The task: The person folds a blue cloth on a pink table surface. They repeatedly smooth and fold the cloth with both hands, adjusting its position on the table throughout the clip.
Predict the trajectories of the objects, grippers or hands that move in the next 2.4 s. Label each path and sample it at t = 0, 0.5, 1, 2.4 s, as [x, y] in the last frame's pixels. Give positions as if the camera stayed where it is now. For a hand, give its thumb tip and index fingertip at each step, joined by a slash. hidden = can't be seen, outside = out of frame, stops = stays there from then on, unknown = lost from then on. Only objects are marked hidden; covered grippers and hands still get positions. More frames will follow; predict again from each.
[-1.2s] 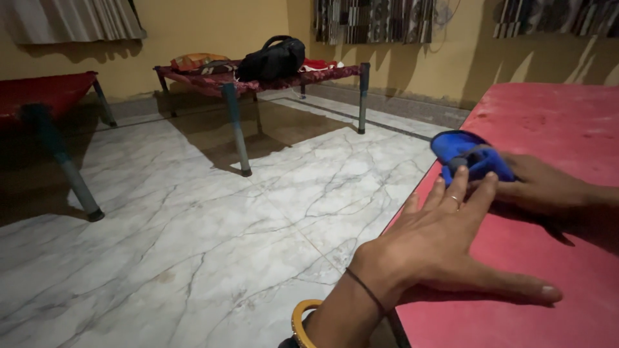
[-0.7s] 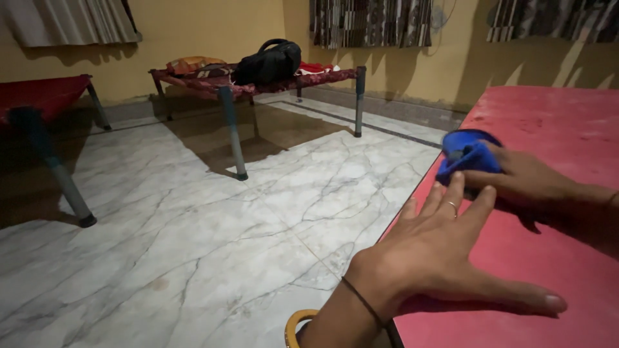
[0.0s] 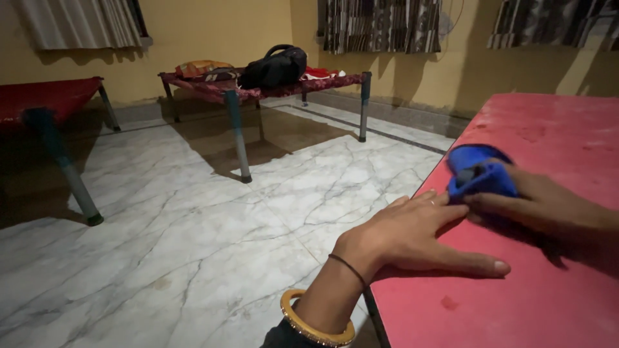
blue cloth: [479, 172] [495, 160] [509, 163] [519, 222]
left hand: [499, 276]/[460, 220] [498, 280]/[462, 211] [502, 281]/[463, 214] [516, 316]/[483, 257]
right hand: [482, 205]/[480, 197] [487, 189]/[476, 185] [483, 183]/[489, 179] [501, 273]/[492, 248]

